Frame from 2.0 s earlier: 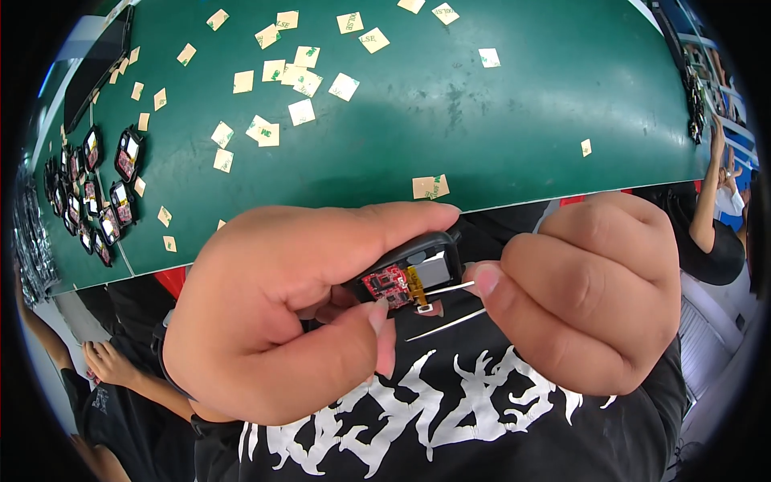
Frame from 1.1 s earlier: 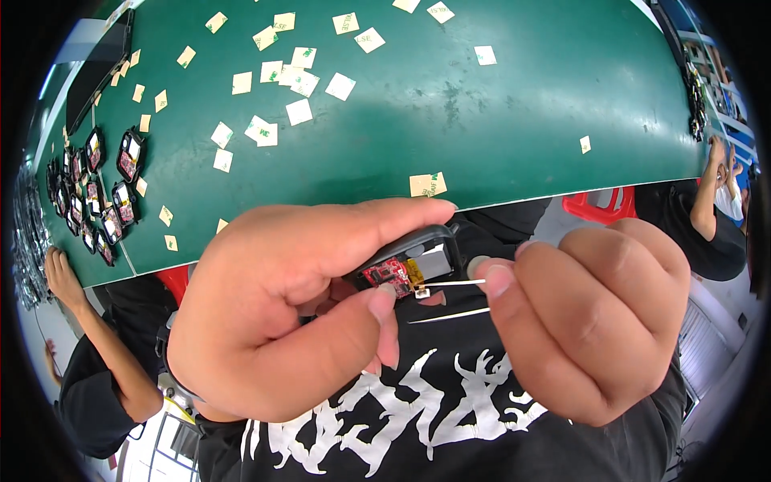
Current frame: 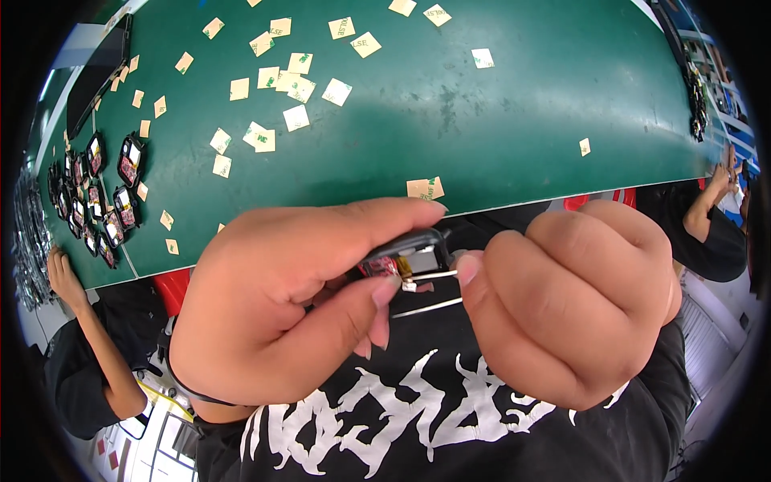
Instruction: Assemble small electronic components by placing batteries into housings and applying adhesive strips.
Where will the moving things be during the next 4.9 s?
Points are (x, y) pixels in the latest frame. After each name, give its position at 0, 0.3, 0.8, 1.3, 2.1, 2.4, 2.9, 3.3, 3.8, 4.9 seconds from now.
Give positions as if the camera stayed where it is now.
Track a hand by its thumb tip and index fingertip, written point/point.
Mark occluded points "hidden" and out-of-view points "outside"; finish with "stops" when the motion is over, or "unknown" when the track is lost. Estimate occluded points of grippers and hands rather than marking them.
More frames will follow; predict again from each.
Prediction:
metal tweezers: (440, 289) (460, 282) (424, 291) (410, 284) (548, 130) (603, 115) (677, 74) (679, 70) (572, 220) (408, 99)
black housing with red circuit board and battery: (405, 258) (381, 232) (378, 250) (374, 248) (109, 183) hidden hidden hidden (98, 170) (98, 170)
black housing with red circuit board and battery: hidden hidden hidden hidden hidden hidden hidden hidden (555, 107) (355, 89)
left hand: (372, 282)/(414, 212) (359, 258)/(381, 185) (322, 287)/(375, 207) (314, 276)/(379, 202) (118, 194)/(113, 189) (98, 207)/(86, 200) (174, 201)/(175, 205) (256, 198)/(251, 200) (472, 128)/(448, 81) (344, 94)/(346, 56)
right hand: (495, 273)/(494, 269) (492, 273)/(499, 249) (466, 279)/(467, 267) (466, 274)/(467, 269) (550, 141)/(566, 128) (593, 117)/(606, 112) (678, 81)/(684, 79) (681, 77)/(684, 74) (586, 166)/(592, 141) (431, 118)/(438, 96)

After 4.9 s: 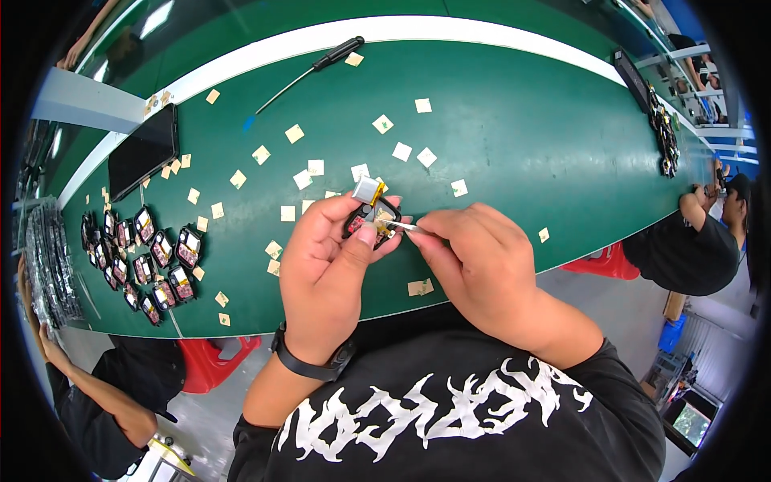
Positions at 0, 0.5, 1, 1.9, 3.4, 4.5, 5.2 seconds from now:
metal tweezers: (407, 227) (424, 205) (427, 229) (433, 185) (439, 233) hidden hidden
black housing with red circuit board and battery: (372, 222) (371, 224) (374, 222) (376, 219) (385, 235) (117, 302) (119, 303)
square adhesive backing paper: (384, 219) (402, 231) (421, 244) (414, 162) (413, 250) hidden hidden
left hand: (366, 226)/(365, 195) (375, 231)/(371, 195) (374, 235)/(376, 200) (372, 236)/(369, 192) (377, 243)/(386, 202) (115, 303)/(111, 299) (120, 300)/(112, 307)
right hand: (423, 238)/(427, 226) (400, 212)/(395, 192) (401, 233)/(404, 218) (385, 215)/(398, 195) (415, 254)/(396, 198) (654, 163)/(660, 157) (666, 170)/(666, 161)

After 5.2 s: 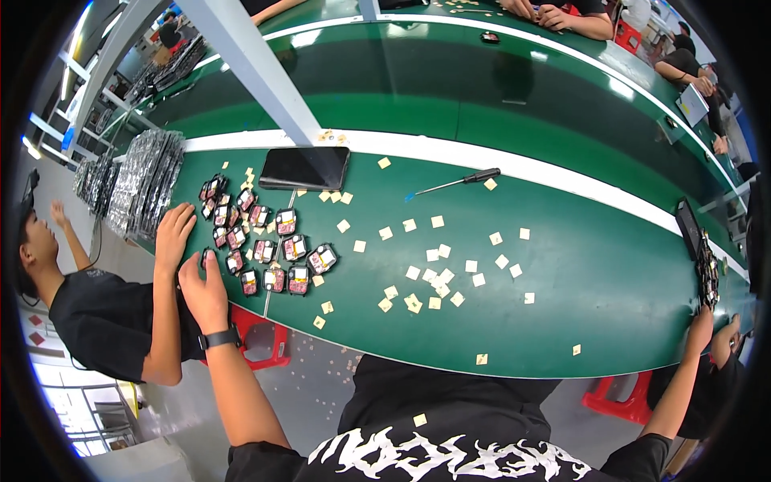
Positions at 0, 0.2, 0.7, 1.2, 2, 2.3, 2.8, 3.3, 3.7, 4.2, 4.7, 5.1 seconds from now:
metal tweezers: hidden hidden (564, 377) (526, 355) (505, 335) (502, 338) (515, 336) (517, 359) (524, 339) (517, 330) (516, 313) (510, 317)
black housing with red circuit board and battery: hidden hidden (594, 326) (483, 321) (481, 332) (480, 334) (473, 335) (475, 333) (476, 330) (476, 331) (473, 329) (471, 325)
square adhesive backing paper: hidden hidden (553, 376) (510, 353) hidden hidden hidden hidden hidden hidden hidden hidden
square adhesive backing paper: hidden hidden hidden hidden (487, 330) (485, 333) (492, 331) (494, 373) (526, 326) (508, 318) (509, 296) (508, 299)
left hand: (210, 256)/(195, 255) (201, 264)/(185, 256) (530, 341)/(544, 321) (487, 331)/(493, 297) (479, 340)/(493, 301) (475, 340)/(489, 308) (471, 346)/(485, 316) (472, 340)/(481, 318) (474, 336)/(481, 314) (473, 342)/(479, 317) (470, 341)/(481, 309) (472, 339)/(481, 307)
right hand: (702, 315)/(704, 307) (700, 331)/(707, 315) (585, 364)/(591, 361) (514, 360)/(538, 355) (514, 343)/(527, 343) (511, 347)/(523, 344) (511, 343)/(518, 335) (498, 355)/(500, 336) (495, 335)/(495, 336) (490, 333)/(487, 339) (484, 329)/(485, 325) (482, 327)/(480, 327)

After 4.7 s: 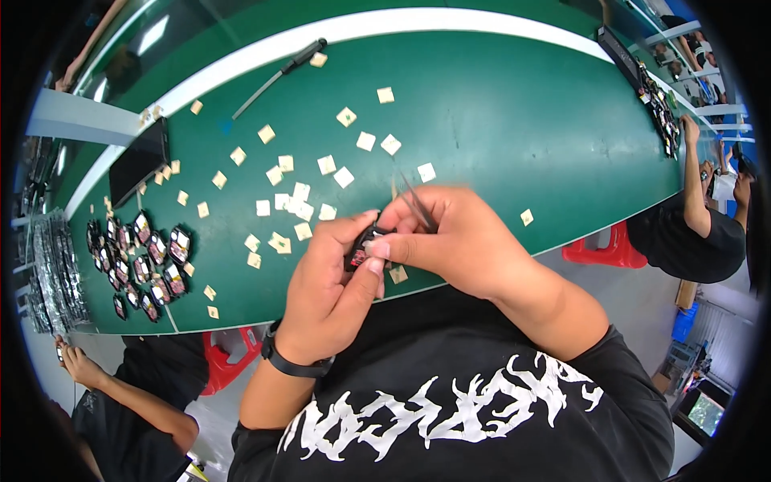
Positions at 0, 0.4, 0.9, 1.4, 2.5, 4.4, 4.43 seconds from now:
metal tweezers: (416, 205) (412, 212) (420, 214) (422, 207) (458, 193) (539, 211) (516, 240)
black housing with red circuit board and battery: (367, 247) (362, 243) (371, 237) (376, 238) (142, 327) (128, 318) (128, 318)
black housing with red circuit board and battery: hidden hidden hidden hidden hidden (551, 159) (525, 180)
square adhesive backing paper: (395, 187) (396, 191) (398, 196) (406, 185) (462, 161) (519, 221) (500, 254)
left hand: (374, 263)/(368, 217) (375, 260)/(366, 215) (371, 254)/(376, 206) (369, 257)/(376, 204) (145, 333)/(143, 332) (375, 278)/(361, 213) (392, 268)/(385, 206)
right hand: (377, 244)/(381, 235) (377, 241)/(378, 239) (391, 233)/(387, 233) (399, 234)/(386, 229) (425, 212)/(419, 195) (563, 190)/(564, 178) (546, 207)/(546, 196)

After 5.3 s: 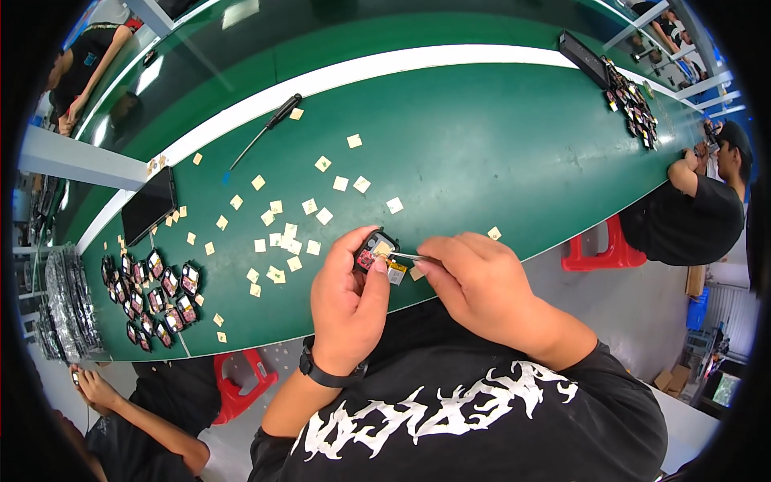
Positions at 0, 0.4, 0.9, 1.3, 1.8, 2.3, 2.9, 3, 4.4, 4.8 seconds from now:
metal tweezers: (410, 257) (401, 258) (427, 279) (433, 268) (434, 257) (424, 224) (451, 217) hidden hidden hidden
black housing with red circuit board and battery: (376, 251) (377, 255) (374, 255) (377, 259) (384, 257) (382, 260) (386, 261) (392, 263) (121, 328) (117, 326)
square adhesive backing paper: (383, 249) (381, 255) hidden hidden hidden (404, 210) (440, 199) hidden hidden hidden
left hand: (382, 263)/(373, 229) (378, 266)/(376, 236) (370, 263)/(373, 237) (379, 264)/(378, 249) (386, 271)/(388, 240) (385, 271)/(389, 243) (377, 280)/(382, 240) (379, 283)/(385, 241) (120, 328)/(125, 328) (111, 335)/(104, 339)
right hand: (426, 265)/(436, 261) (424, 269)/(424, 263) (407, 295)/(403, 260) (405, 273)/(403, 257) (403, 268)/(402, 257) (393, 254)/(399, 244) (427, 231)/(420, 238) (454, 218)/(447, 220) (632, 127)/(631, 118) (637, 147)/(636, 139)

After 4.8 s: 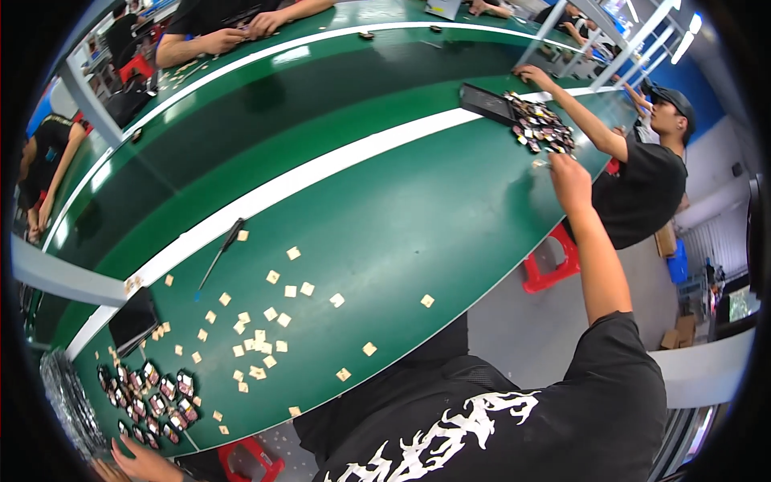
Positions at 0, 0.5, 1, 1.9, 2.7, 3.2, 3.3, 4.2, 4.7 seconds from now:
metal tweezers: hidden (408, 392) (373, 346) (353, 349) (360, 338) (372, 345) (373, 346) (359, 323) (361, 334)
black housing with red circuit board and battery: (551, 158) (372, 330) (323, 346) (327, 350) (332, 351) (336, 354) (336, 355) (339, 358) (342, 361)
square adhesive backing paper: hidden (376, 323) (330, 344) (335, 348) (346, 346) (354, 345) (354, 347) (340, 318) (347, 326)
left hand: (120, 438)/(114, 442) (340, 358)/(353, 322) (327, 355)/(320, 333) (332, 359)/(330, 335) (332, 356)/(328, 330) (334, 357)/(331, 336) (334, 357)/(331, 339) (337, 367)/(336, 344) (345, 375)/(340, 343)
right hand: (553, 165)/(550, 158) (409, 344)/(405, 349) (363, 357)/(390, 347) (364, 353)/(371, 349) (351, 347)/(359, 343) (355, 356)/(358, 349) (357, 357)/(360, 349) (342, 349)/(352, 340) (350, 357)/(356, 354)

